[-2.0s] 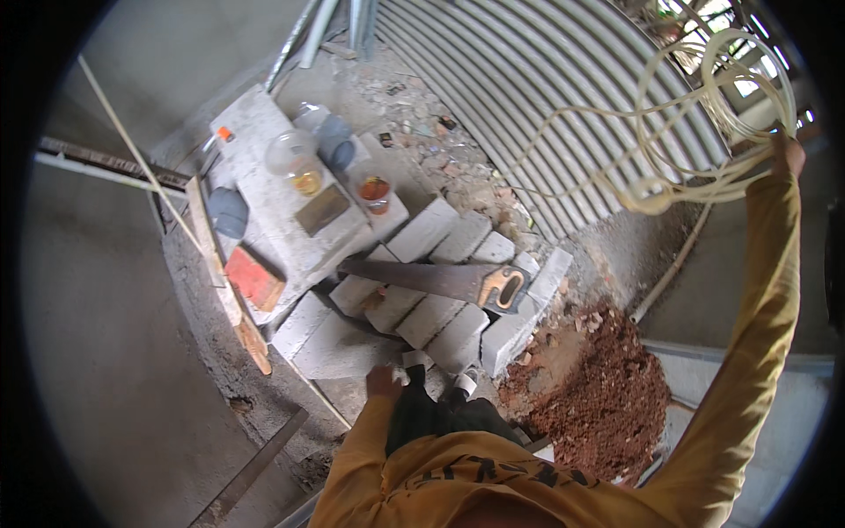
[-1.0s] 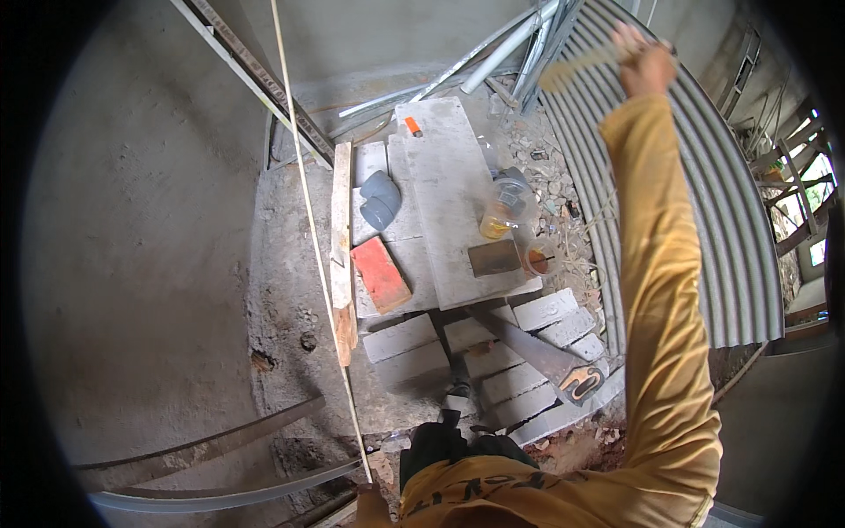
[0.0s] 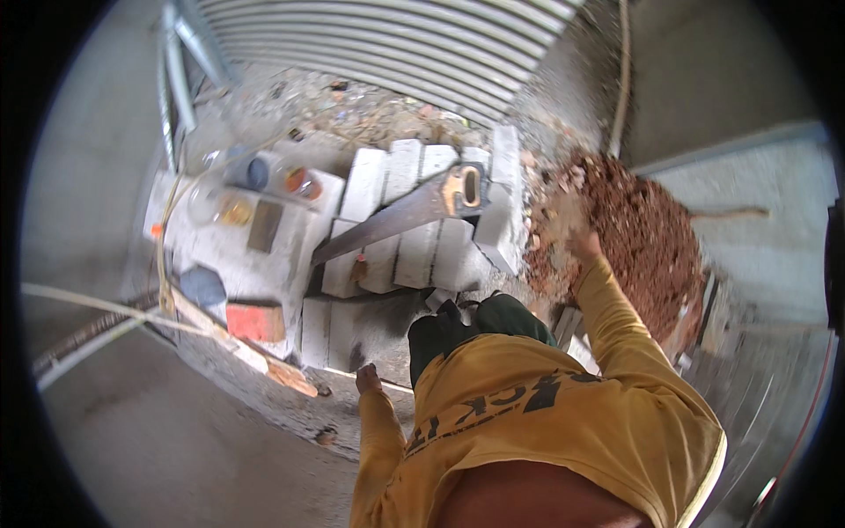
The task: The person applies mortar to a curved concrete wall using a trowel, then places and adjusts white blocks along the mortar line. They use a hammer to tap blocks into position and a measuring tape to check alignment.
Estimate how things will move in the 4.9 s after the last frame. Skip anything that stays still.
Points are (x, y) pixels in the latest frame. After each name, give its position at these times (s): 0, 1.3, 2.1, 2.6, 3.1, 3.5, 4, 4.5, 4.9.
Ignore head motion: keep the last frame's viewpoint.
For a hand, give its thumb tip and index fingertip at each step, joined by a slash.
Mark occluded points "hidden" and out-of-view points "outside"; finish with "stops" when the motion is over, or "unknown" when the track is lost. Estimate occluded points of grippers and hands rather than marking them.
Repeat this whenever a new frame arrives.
large white concrete block: (492, 222) (503, 237) (559, 235) (579, 269) (560, 294) (582, 350) (574, 454) (579, 480) (623, 477)
left hand: (372, 363)/(372, 366) (478, 216)/(448, 219) (555, 249)/(549, 255) (582, 280)/(601, 257) (560, 285)/(575, 292) (579, 350)/(596, 351) (582, 447)/(591, 457) (593, 472)/(589, 482) (648, 476)/(648, 476)
right hand: (566, 244)/(569, 232) (566, 381)/(564, 387) (562, 246)/(580, 251) (576, 287)/(593, 292) (551, 312)/(572, 310) (567, 375)/(588, 369) (563, 466)/(579, 469) (576, 488)/(578, 493) (622, 487)/(616, 495)

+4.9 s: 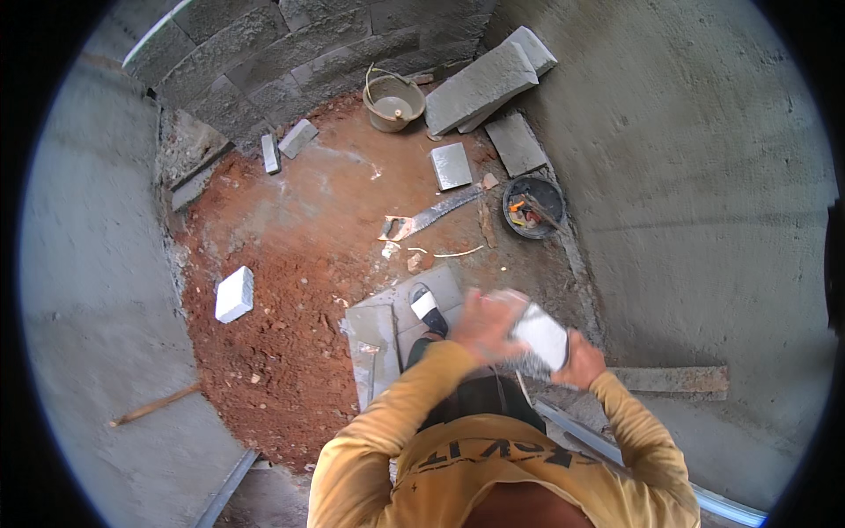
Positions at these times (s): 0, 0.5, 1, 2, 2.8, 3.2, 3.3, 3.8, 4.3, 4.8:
large white concrete block: (531, 335) (479, 143) (469, 114) (487, 100) stops
left hand: (516, 346)/(511, 303) (315, 435)/(312, 441) (264, 270)/(264, 277) (230, 189)/(232, 198) (225, 125)/(223, 126) (267, 114)/(267, 115) (263, 110)/(263, 111) (267, 75)/(263, 76) (236, 116)/(235, 119) (209, 192)/(203, 198)
right hand: (554, 376)/(570, 336) (506, 156)/(529, 132) (491, 107)/(508, 91) (523, 127)/(535, 131) (379, 215)/(387, 232) (377, 251)/(380, 262) (376, 260)/(378, 269) (259, 282)/(271, 285) (317, 311)/(314, 312) (368, 290)/(372, 301)

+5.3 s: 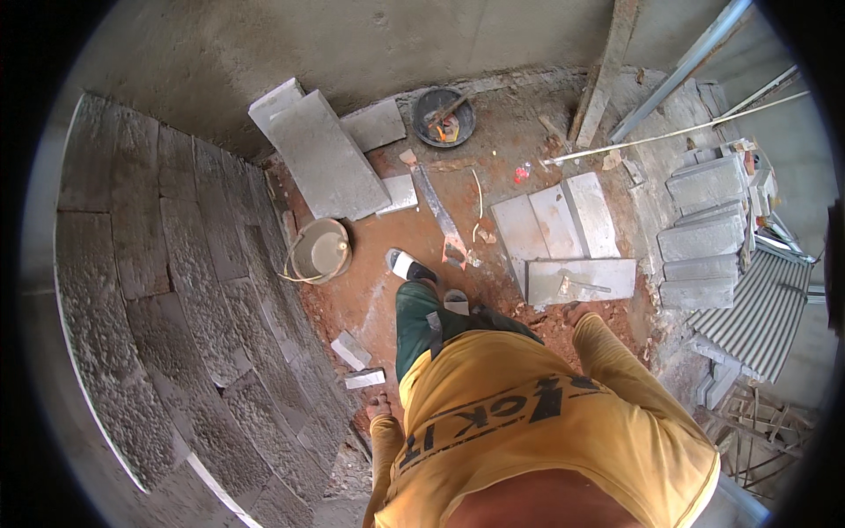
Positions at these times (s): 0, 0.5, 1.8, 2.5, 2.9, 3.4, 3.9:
yellow and orange tape measure: (446, 129) (446, 129) hidden (452, 168) (374, 321) (338, 354) (336, 395)
left hand: (384, 392)/(385, 401) (325, 280)/(329, 288) (531, 314)/(527, 329) (427, 242)/(407, 251) (381, 319)/(357, 321) (319, 363)/(325, 343) (326, 388)/(323, 376)
right hand: (563, 305)/(559, 304) (534, 217)/(539, 218) (451, 131)/(454, 129) (447, 157)/(449, 162) (360, 309)/(379, 314) (324, 353)/(333, 341) (322, 398)/(318, 393)

